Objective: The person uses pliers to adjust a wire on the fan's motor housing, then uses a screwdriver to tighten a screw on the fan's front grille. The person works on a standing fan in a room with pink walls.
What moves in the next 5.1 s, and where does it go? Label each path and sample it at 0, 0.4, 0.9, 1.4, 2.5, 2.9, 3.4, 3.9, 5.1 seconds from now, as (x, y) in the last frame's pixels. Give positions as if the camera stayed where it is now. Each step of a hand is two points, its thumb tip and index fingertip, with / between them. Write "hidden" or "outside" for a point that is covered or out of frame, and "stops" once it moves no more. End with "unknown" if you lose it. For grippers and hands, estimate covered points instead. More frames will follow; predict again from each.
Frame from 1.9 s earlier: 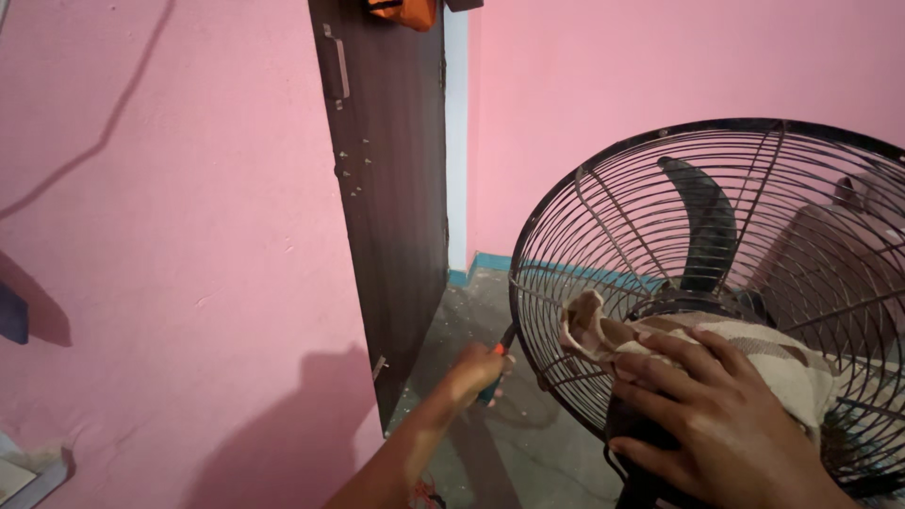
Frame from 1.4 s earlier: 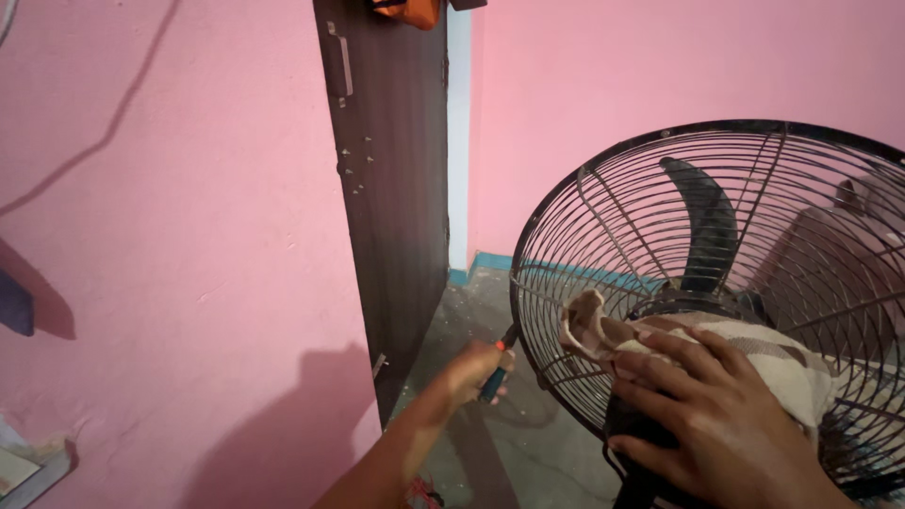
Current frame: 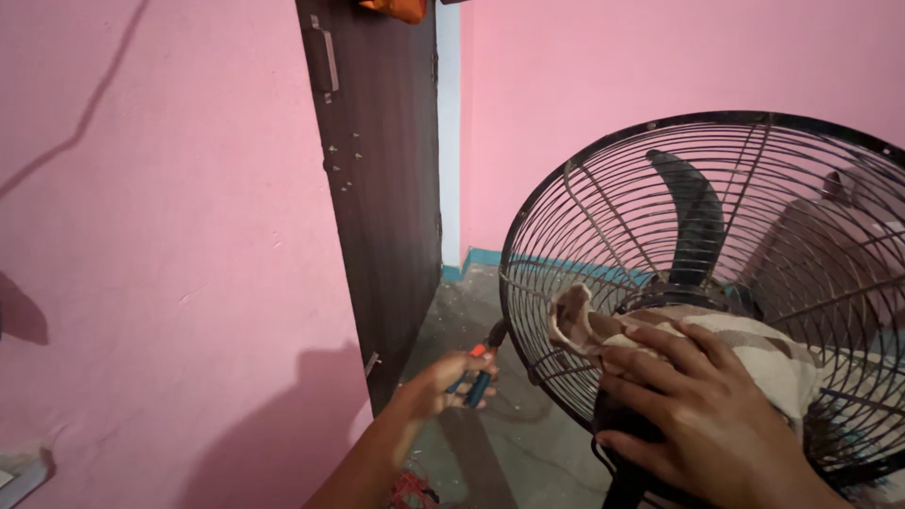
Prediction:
pliers with orange and blue handles: (479, 362) (487, 355) (489, 352) (482, 348) (541, 419) outside outside outside outside
left hand: (487, 355)/(492, 370) (499, 346)/(500, 365) (501, 352)/(498, 364) (493, 356)/(494, 353) (556, 409)/(560, 425) outside outside outside outside
right hand: (609, 436)/(608, 373) (610, 433)/(608, 372) (608, 432)/(609, 373) (610, 429)/(610, 371) (662, 415)/(676, 325) (750, 406)/(751, 335) (807, 428)/(797, 405) (729, 493)/(723, 484) (715, 477)/(704, 463)

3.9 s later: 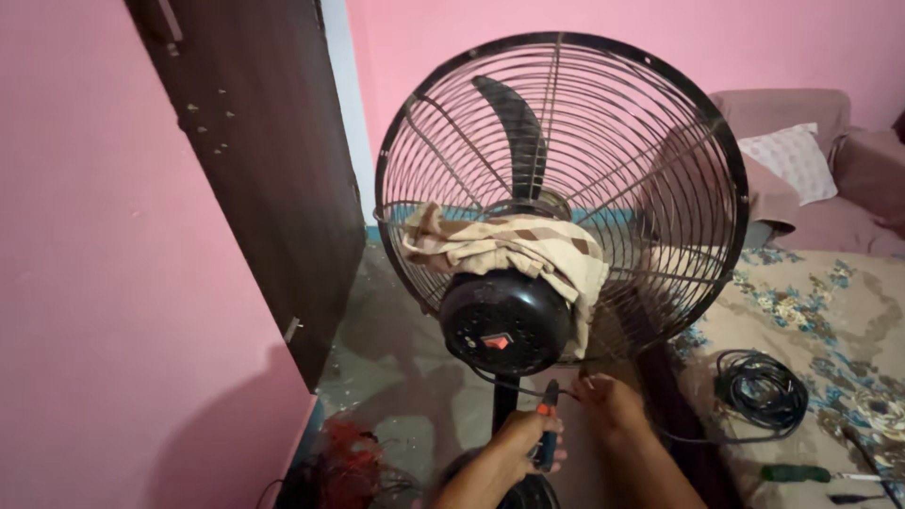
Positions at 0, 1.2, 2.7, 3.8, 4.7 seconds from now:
pliers with orange and blue handles: (546, 421) (552, 406) stops
left hand: (560, 423)/(560, 426) (556, 406)/(564, 406) (552, 404)/(563, 410) (554, 406)/(562, 414) (550, 408)/(554, 412)
right hand: (593, 378)/(590, 372) (583, 367)/(575, 358) (583, 360)/(576, 363) (582, 360)/(575, 365) (582, 374)/(576, 372)

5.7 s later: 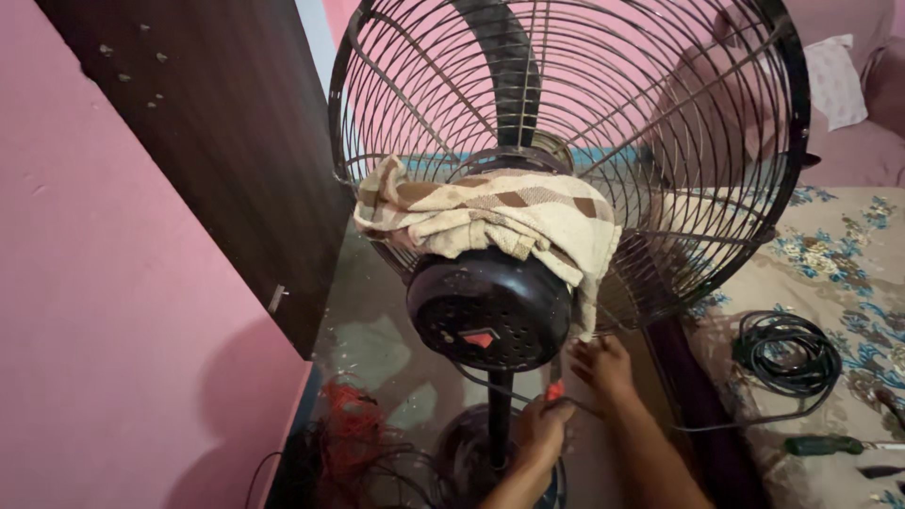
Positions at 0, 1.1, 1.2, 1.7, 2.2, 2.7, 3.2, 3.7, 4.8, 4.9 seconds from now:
pliers with orange and blue handles: (554, 397) (533, 407) (534, 406) (536, 408) (550, 399) (551, 393) (552, 385) (553, 384) (563, 381) (565, 383)
left hand: (568, 407)/(569, 407) (550, 408)/(551, 413) (548, 415)/(548, 418) (553, 414)/(554, 409) (554, 402)/(562, 399) (552, 393)/(561, 399) (546, 385)/(559, 388) (547, 387)/(568, 388) (560, 377)/(567, 388) (563, 383)/(569, 392)
right hand: (593, 341)/(585, 340) (587, 341)/(583, 345) (585, 341)/(582, 346) (579, 338)/(567, 337) (588, 343)/(580, 339) stops

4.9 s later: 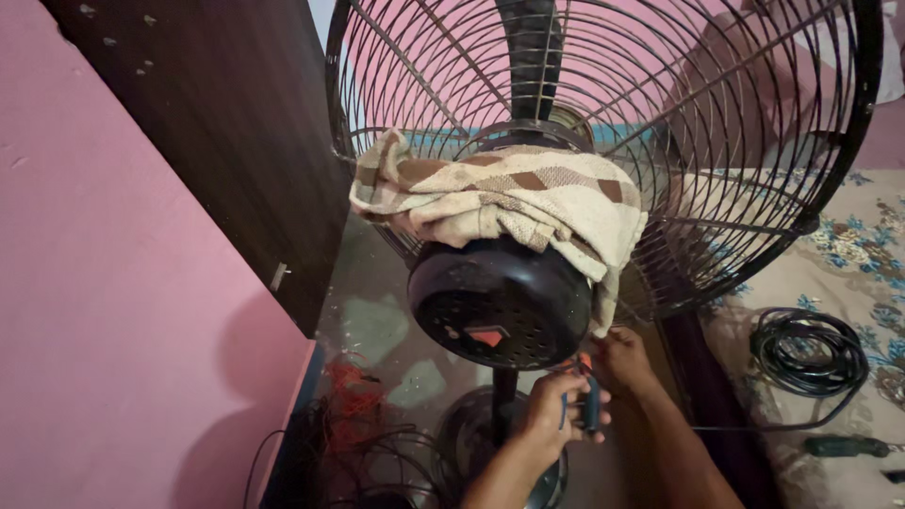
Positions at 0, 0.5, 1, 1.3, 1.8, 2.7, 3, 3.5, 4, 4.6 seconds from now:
left hand: (576, 378)/(582, 387) (585, 394)/(589, 390) (579, 392)/(587, 391) (574, 391)/(589, 386) (574, 388)/(596, 382) (578, 385)/(585, 384) (571, 384)/(585, 388) (568, 414)/(572, 391) (569, 409)/(570, 399) (567, 404)/(572, 385)
right hand: (599, 327)/(591, 330) (600, 329)/(593, 329) (599, 329)/(592, 330) (600, 335)/(593, 334) (601, 334)/(592, 332) (598, 333)/(591, 334) (600, 330)/(591, 332) (600, 336)/(593, 334) (601, 343)/(599, 348) (607, 339)/(601, 341)

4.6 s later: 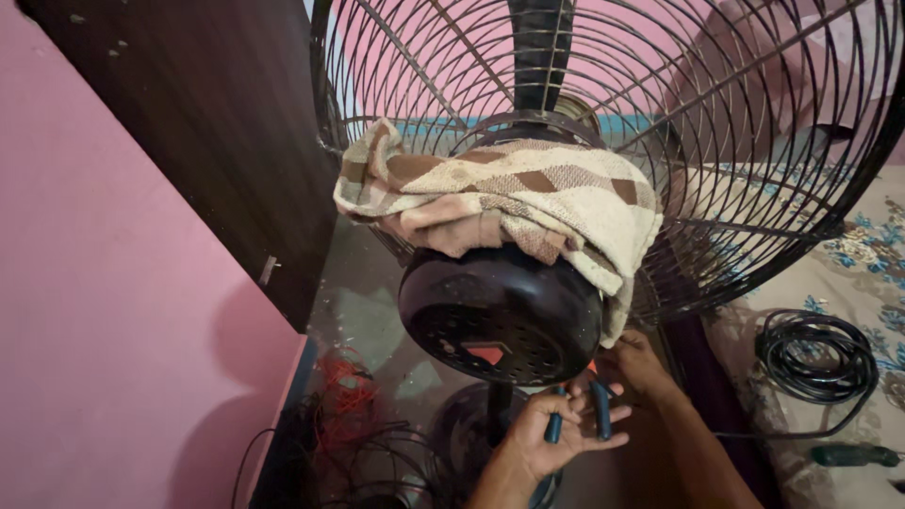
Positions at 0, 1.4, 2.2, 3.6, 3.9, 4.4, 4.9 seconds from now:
pliers with orange and blue handles: (577, 390) (556, 398) (552, 400) stops
left hand: (571, 413)/(576, 393) (559, 426)/(567, 403) (554, 428)/(562, 400) (550, 431)/(552, 409) stops
right hand: (608, 340)/(602, 343) (591, 332)/(574, 326) (594, 333)/(571, 320) (605, 325)/(587, 312) (605, 327)/(585, 322) (598, 335)/(585, 329) (596, 335)/(585, 327)

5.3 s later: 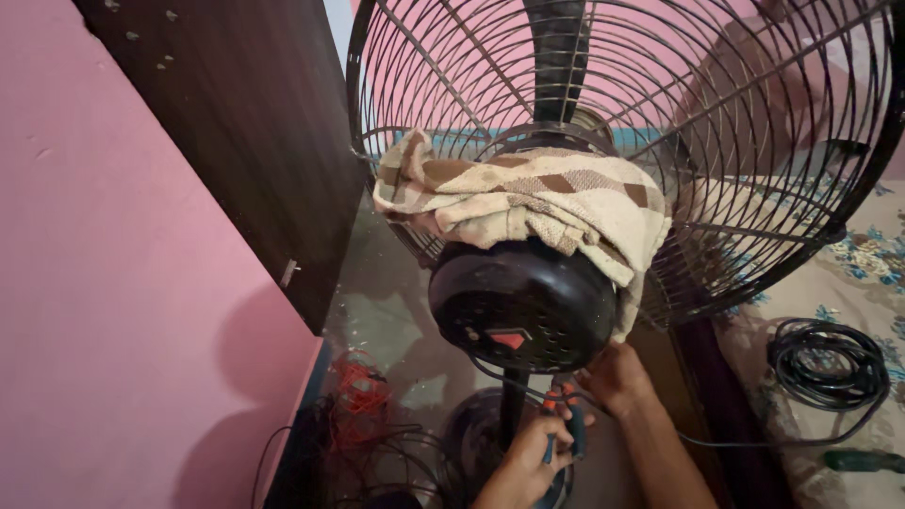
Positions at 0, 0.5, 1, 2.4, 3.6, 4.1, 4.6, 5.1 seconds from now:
pliers with orange and blue handles: (560, 406) (570, 397) (584, 396) (586, 398) (591, 395) stops
left hand: (564, 437)/(565, 412) (569, 428)/(576, 405) (576, 421)/(595, 396) (583, 388)/(595, 385) (605, 394)/(604, 394) (580, 385)/(598, 385) (579, 400)/(603, 379) (596, 386)/(608, 382)
right hand: (604, 338)/(588, 331) (609, 344)/(596, 345) (612, 349)/(608, 343) (620, 347)/(615, 345) (610, 345)/(606, 344) (621, 351)/(614, 352) (624, 350)/(615, 339) (622, 348)/(616, 338)

